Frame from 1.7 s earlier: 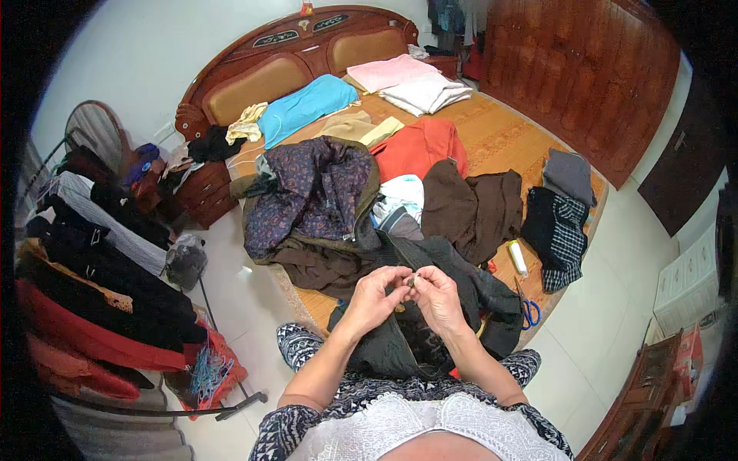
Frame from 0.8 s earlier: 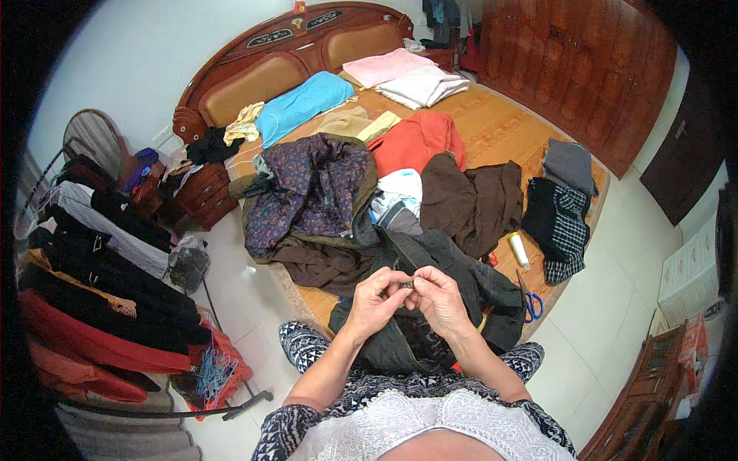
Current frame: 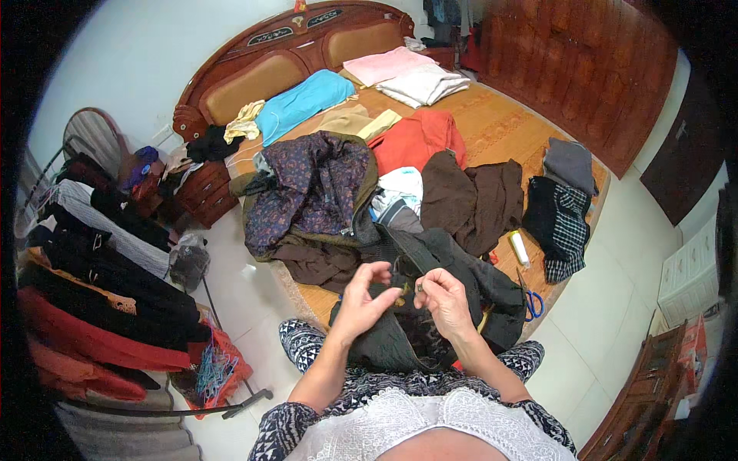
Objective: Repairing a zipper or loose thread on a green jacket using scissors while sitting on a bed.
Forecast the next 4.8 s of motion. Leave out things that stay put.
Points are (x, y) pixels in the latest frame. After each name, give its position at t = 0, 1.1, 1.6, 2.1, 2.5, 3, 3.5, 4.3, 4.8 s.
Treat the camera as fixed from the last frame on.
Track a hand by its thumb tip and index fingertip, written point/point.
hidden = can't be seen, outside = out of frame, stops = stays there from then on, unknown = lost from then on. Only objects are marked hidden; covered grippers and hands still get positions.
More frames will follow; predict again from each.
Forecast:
dark green jacket: (429, 304) (429, 304) (455, 302) (437, 312) (435, 312) (432, 312) stops
small metal zipper slider: (420, 286) (465, 293) (489, 285) (490, 289) (452, 280) (432, 281) (424, 279) (419, 280) (402, 282)
left hand: (399, 294)/(392, 268) (388, 248)/(384, 268) (438, 243)/(444, 244) (435, 316)/(448, 313) (422, 313)/(429, 299) (419, 280)/(428, 283) (428, 287)/(429, 287) (411, 277)/(417, 278) (401, 272)/(404, 275)
right hand: (429, 280)/(425, 284) (474, 287)/(472, 289) (500, 283)/(495, 284) (503, 285)/(498, 286) (463, 273)/(459, 276) (441, 277)/(441, 277) (431, 280)/(430, 278) (433, 291)/(435, 291) (433, 287)/(434, 295)

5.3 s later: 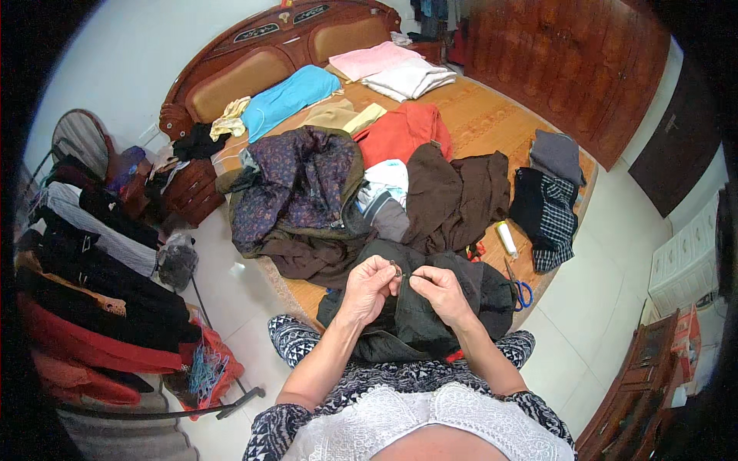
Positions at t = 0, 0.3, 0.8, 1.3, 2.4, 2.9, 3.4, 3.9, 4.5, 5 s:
small metal zipper slider: (397, 270) (398, 272) (400, 277) (399, 275) (392, 280) (393, 284) (397, 284) (398, 285) stops
left hand: (395, 266)/(394, 271) (394, 267)/(394, 271) (396, 272)/(396, 272) (397, 273)/(393, 276) (390, 277)/(390, 276) (390, 280)/(392, 281) (393, 280)/(390, 281) (395, 283)/(390, 285) stops
right hand: (415, 281)/(415, 288) (413, 283)/(412, 289) (410, 287)/(410, 292) (410, 288)/(412, 293) (408, 292)/(411, 295) stops

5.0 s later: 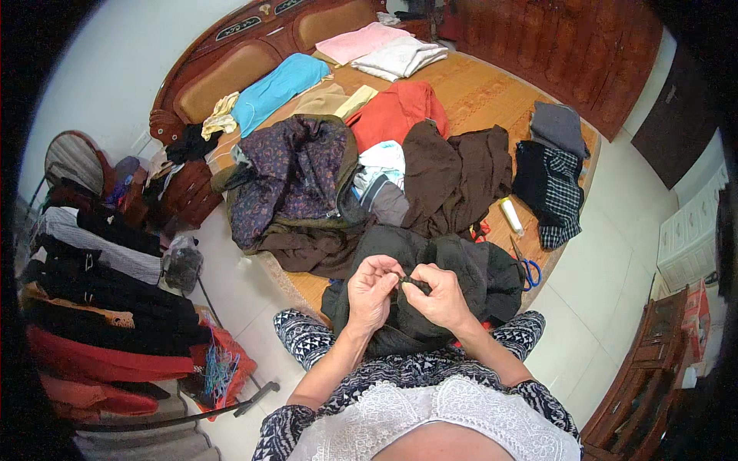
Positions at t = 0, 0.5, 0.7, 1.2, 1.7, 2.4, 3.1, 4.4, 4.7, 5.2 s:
dark green jacket: (421, 290) (423, 289) (423, 289) (427, 288) (429, 289) (430, 288) (442, 287) stops
left hand: (398, 275)/(396, 271) (396, 279)/(396, 276) (398, 280)/(396, 277) (400, 282)/(397, 280) (404, 289)/(399, 289) (405, 280)/(396, 275) (400, 265)/(400, 267) (404, 271)/(401, 272) (409, 276)/(407, 276) (398, 268)/(401, 267)
right hand: (410, 286)/(418, 287) (414, 295)/(419, 290) (413, 295)/(419, 290) (412, 294)/(420, 291) (413, 295)/(419, 294) (414, 286)/(420, 286) (412, 283)/(420, 284) (415, 280)/(423, 282) (420, 274)/(422, 279) (420, 276)/(420, 279)

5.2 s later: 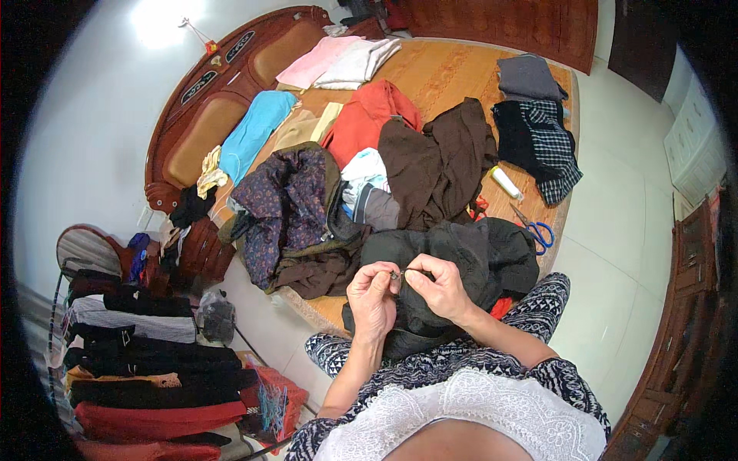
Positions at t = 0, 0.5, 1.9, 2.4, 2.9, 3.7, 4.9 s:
small metal zipper slider: (394, 275) (393, 280) (395, 276) (397, 274) (394, 274) (400, 255) (385, 247)
left hand: (387, 274)/(390, 272) (391, 280)/(387, 277) (389, 272)/(390, 276) (391, 272)/(391, 276) (389, 273)/(388, 276) (396, 257)/(395, 262) (384, 244)/(383, 247)
right hand: (412, 276)/(415, 278) (402, 288)/(408, 284) (410, 281)/(419, 282) (409, 279)/(420, 280) (412, 277)/(420, 279) (525, 226)/(522, 219) (529, 253)/(536, 233)

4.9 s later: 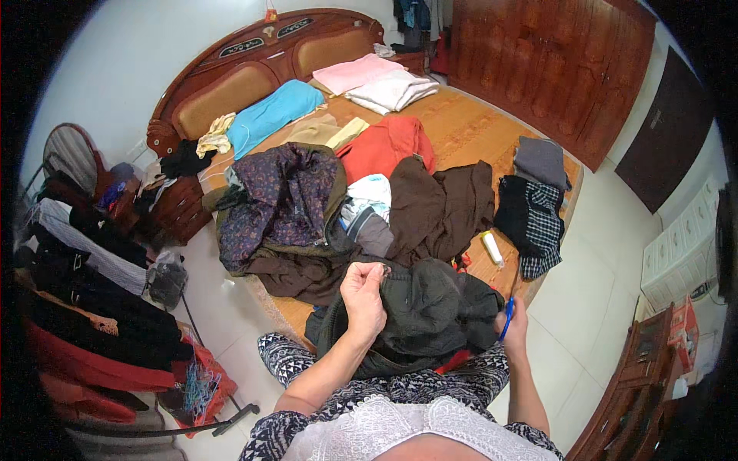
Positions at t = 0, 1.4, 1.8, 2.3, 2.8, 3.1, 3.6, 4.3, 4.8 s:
blue-handled scissors: (511, 302) (468, 295) (459, 298) (476, 306) (476, 317) (476, 320) (481, 323) stops
left hand: (385, 266)/(383, 269) (390, 264)/(386, 268) (408, 310)/(402, 313) (413, 321)/(406, 321) (423, 337)/(419, 336) (428, 345)/(424, 343) (431, 349)/(428, 345) stops
right hand: (501, 313)/(512, 298) (437, 302)/(449, 289) (428, 308)/(437, 291) (451, 320)/(463, 297) (450, 355)/(470, 314) (450, 365)/(472, 322) (454, 371)/(479, 331) (456, 375)/(480, 334) (453, 369)/(476, 338)

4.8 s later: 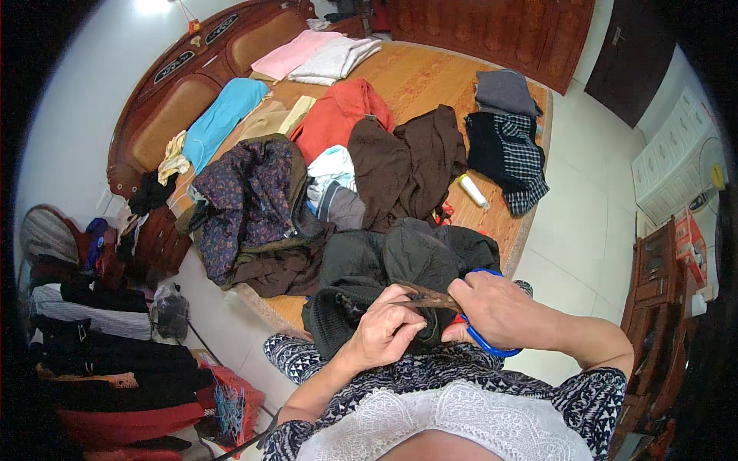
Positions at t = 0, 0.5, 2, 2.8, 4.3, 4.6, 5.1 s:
small metal zipper slider: hidden hidden hidden hidden (419, 316) (410, 306) (409, 304)
blue-handled scissors: (455, 304) (455, 305) (458, 304) (462, 301) (453, 301) (443, 297) (437, 292)
left hand: (425, 324)/(419, 323) (422, 323)/(418, 321) (425, 327)/(422, 323) (430, 327)/(428, 321) (417, 315)/(414, 315) (407, 297)/(405, 284) (412, 296)/(409, 289)
right hand: (449, 339)/(468, 299) (448, 337)/(467, 297) (457, 350)/(474, 297) (464, 348)/(479, 291) (451, 325)/(464, 296) (435, 322)/(450, 292) (429, 316)/(450, 290)

